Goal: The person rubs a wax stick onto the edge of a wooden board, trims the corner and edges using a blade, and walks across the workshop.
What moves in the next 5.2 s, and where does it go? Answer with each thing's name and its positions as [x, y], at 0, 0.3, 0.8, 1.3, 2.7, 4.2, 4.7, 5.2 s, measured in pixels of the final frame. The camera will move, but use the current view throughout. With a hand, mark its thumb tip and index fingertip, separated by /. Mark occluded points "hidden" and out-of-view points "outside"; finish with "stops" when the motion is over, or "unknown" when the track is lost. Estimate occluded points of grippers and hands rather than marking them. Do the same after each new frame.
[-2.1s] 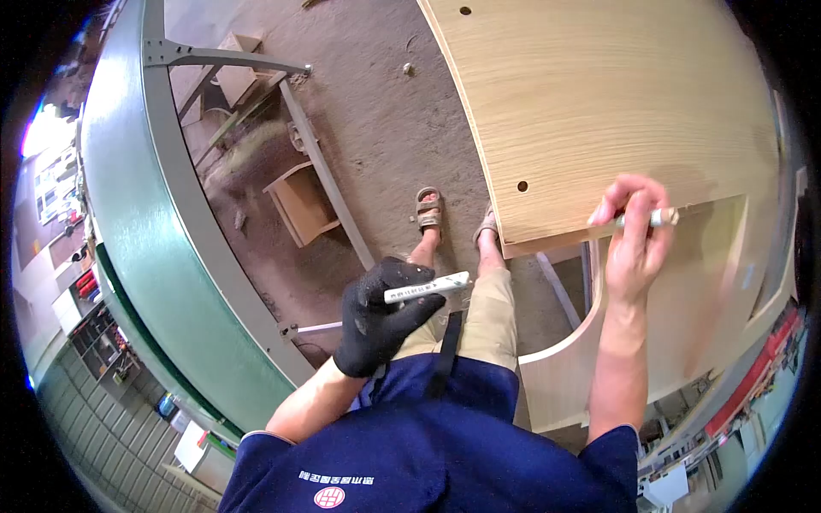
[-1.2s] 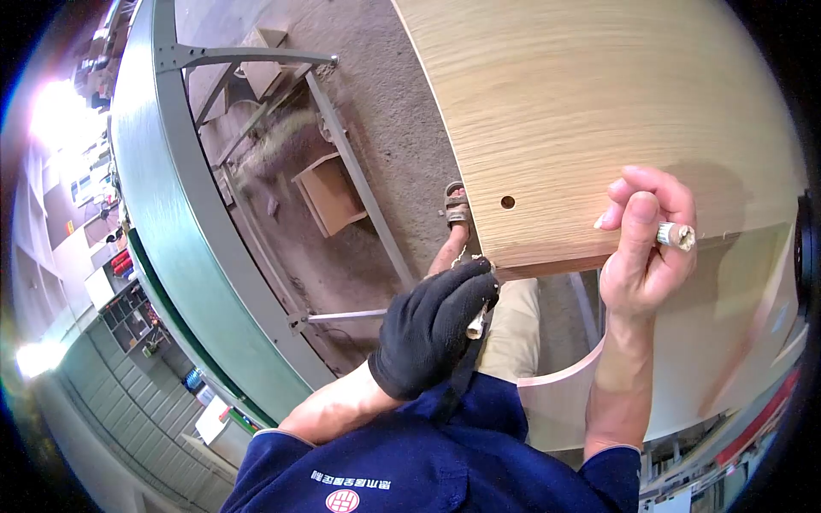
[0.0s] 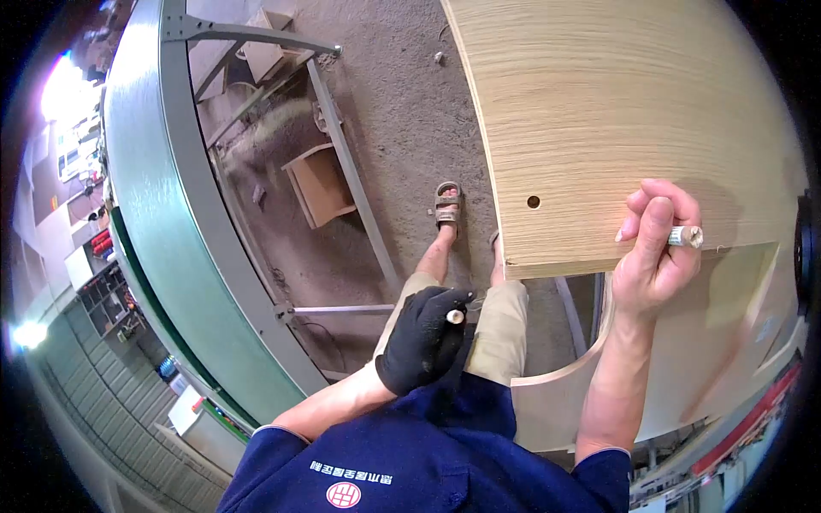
white paper-wrapped wax stick: [455, 315] [509, 304] [509, 313] [451, 337] [502, 290] [495, 296] [491, 287] [497, 278]
left hand: [455, 321]/[467, 294] [493, 303]/[503, 254] [495, 309]/[511, 262] [471, 336]/[470, 297] [510, 288]/[521, 264] [491, 299]/[510, 283] [482, 298]/[500, 287] [482, 294]/[502, 281]
right hand: [660, 200]/[647, 186] [660, 195]/[645, 182] [657, 193]/[643, 180] [660, 196]/[641, 181] [637, 198]/[646, 194] stops

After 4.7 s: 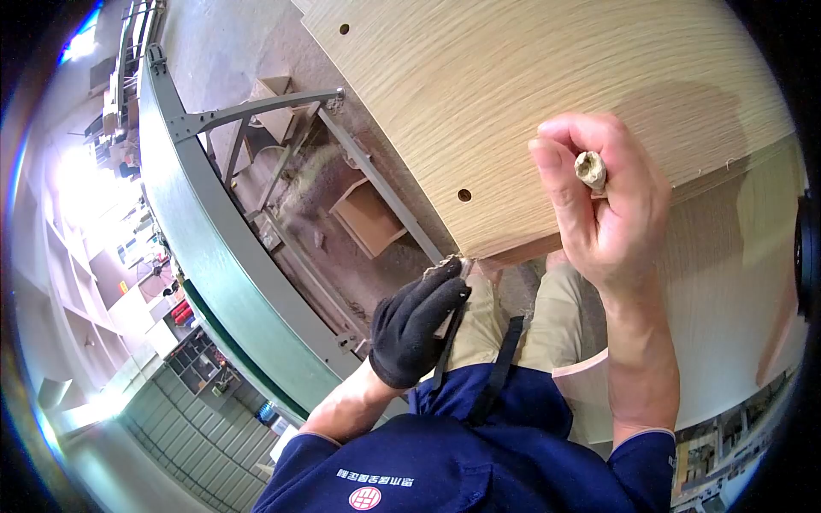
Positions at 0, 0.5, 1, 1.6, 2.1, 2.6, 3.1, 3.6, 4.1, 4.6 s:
white paper-wrapped wax stick: [459, 285] [461, 276] [465, 273] [449, 316] [439, 319] [454, 310] [460, 306] [444, 301] hidden hidden
white paper-wrapped wax stick: [591, 172] [591, 170] [587, 170] [587, 170] [591, 170] [592, 170] [589, 170] [585, 170] [578, 286] hidden
left hand: [459, 296]/[461, 284] [457, 293]/[458, 278] [457, 299]/[462, 278] [458, 292]/[462, 276] [452, 298]/[454, 278] [462, 292]/[463, 273] [467, 290]/[467, 271] [450, 301]/[448, 276] [396, 316]/[409, 314] [506, 469]/[519, 458]
right hand: [530, 155]/[546, 141] [524, 154]/[548, 141] [524, 153]/[545, 138] [522, 150]/[544, 140] [528, 151]/[547, 139] [532, 154]/[548, 138] [531, 150]/[548, 134] [537, 145]/[550, 137] [548, 286]/[553, 269] [522, 477]/[535, 467]

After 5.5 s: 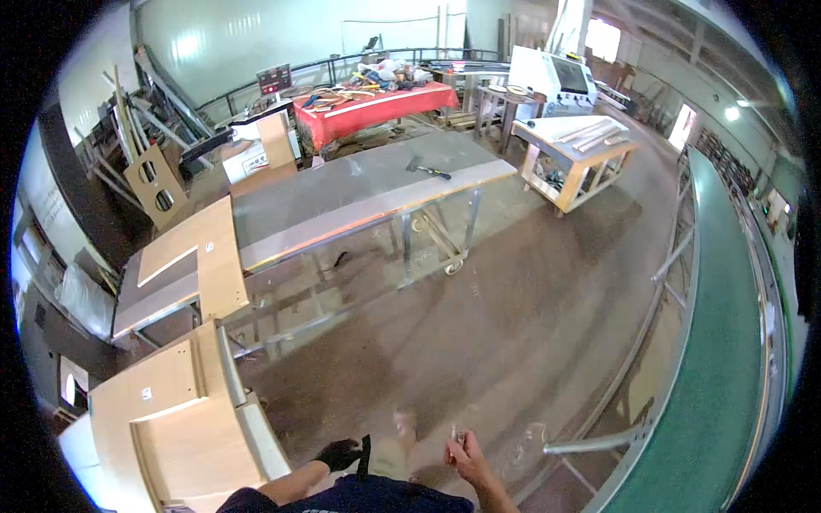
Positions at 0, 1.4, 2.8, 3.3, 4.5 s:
white paper-wrapped wax stick: [453, 436] hidden outside outside [122, 489]
white paper-wrapped wax stick: hidden hidden outside hidden [106, 488]
black utility knife: [434, 172] hidden outside outside hidden
left hand: [364, 453]/[360, 446] [411, 325]/[411, 335] outside outside unknown
right hand: [449, 442]/[453, 440] [409, 196]/[407, 196] outside outside [121, 492]/[119, 481]

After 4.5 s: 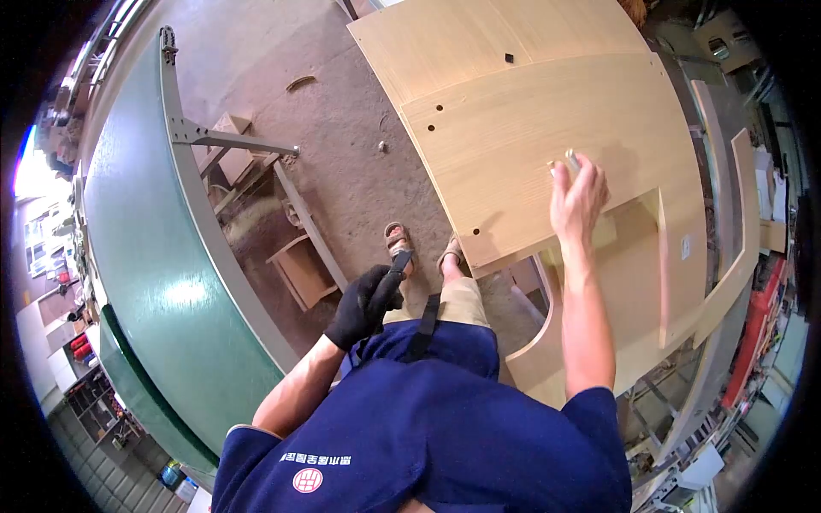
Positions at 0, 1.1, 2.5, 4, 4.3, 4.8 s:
white paper-wrapped wax stick: [553, 167] [480, 309] [476, 302] hidden hidden [599, 292]
white paper-wrapped wax stick: [573, 159] [588, 167] [588, 167] [658, 154] [606, 262] [602, 262]
black utility knife: [391, 278] [447, 310] [426, 338] [420, 295] [430, 298] [438, 312]
left hand: [395, 277]/[402, 279] [433, 322]/[436, 312] [441, 320]/[451, 323] [440, 274]/[439, 277] [450, 281]/[450, 278] [454, 293]/[450, 286]
right hand: [549, 170]/[571, 163] [483, 317]/[473, 304] [480, 300]/[488, 289] [654, 158]/[658, 158] [605, 259]/[611, 254] [596, 294]/[603, 288]

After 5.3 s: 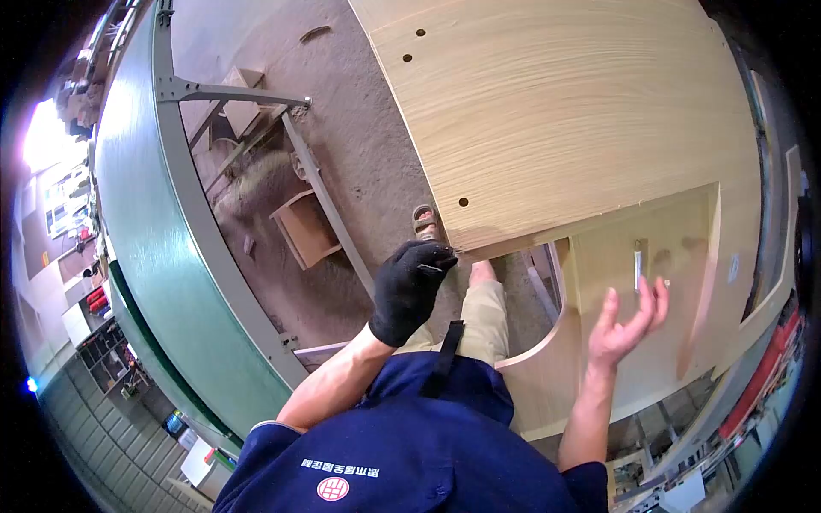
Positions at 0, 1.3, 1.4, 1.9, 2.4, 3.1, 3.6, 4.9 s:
black utility knife: [431, 268] [435, 262] [440, 262] [446, 245] [415, 269] [423, 271] [410, 291] [372, 329]
left hand: [443, 262]/[445, 253] [451, 263]/[448, 253] [452, 262]/[451, 253] [455, 254]/[451, 252] [446, 259]/[436, 248] [458, 248]/[450, 250] [438, 246]/[442, 247] [394, 273]/[395, 295]
right hand: [613, 289]/[643, 277] [552, 178]/[573, 157] [553, 177]/[574, 157] [551, 176]/[574, 155] [551, 178]/[575, 158] [549, 175]/[574, 157] [554, 177]/[575, 160] [552, 182]/[574, 162]

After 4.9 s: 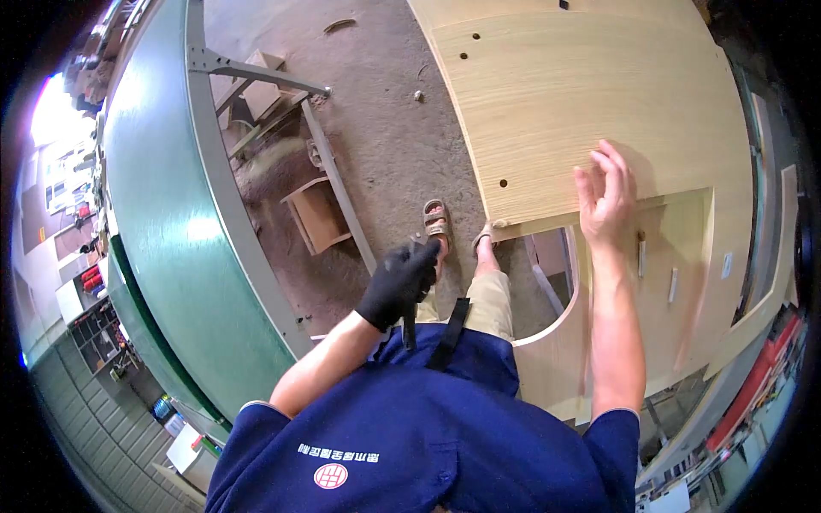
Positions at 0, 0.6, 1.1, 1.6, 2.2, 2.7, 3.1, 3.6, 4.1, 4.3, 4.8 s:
black utility knife: [410, 295] [441, 268] [476, 265] [465, 246] [491, 247] [472, 262] [484, 263] [466, 275] [464, 266] [463, 266] [438, 287]
left hand: [437, 241]/[434, 264] [465, 283]/[442, 241] [495, 267]/[497, 263] [468, 243]/[468, 252] [506, 241]/[493, 255] [485, 246]/[470, 250] [512, 235]/[491, 250] [504, 234]/[487, 250] [497, 236]/[477, 254] [494, 237]/[473, 255] [467, 250]/[455, 264]
right hand: [580, 169]/[597, 156] [435, 318]/[441, 298] [533, 271]/[554, 239] [551, 200]/[573, 160] [556, 200]/[578, 161] [556, 202]/[579, 163] [547, 211]/[575, 166] [511, 226]/[559, 167] [501, 231]/[558, 163] [497, 233]/[558, 165] [509, 251]/[561, 185]

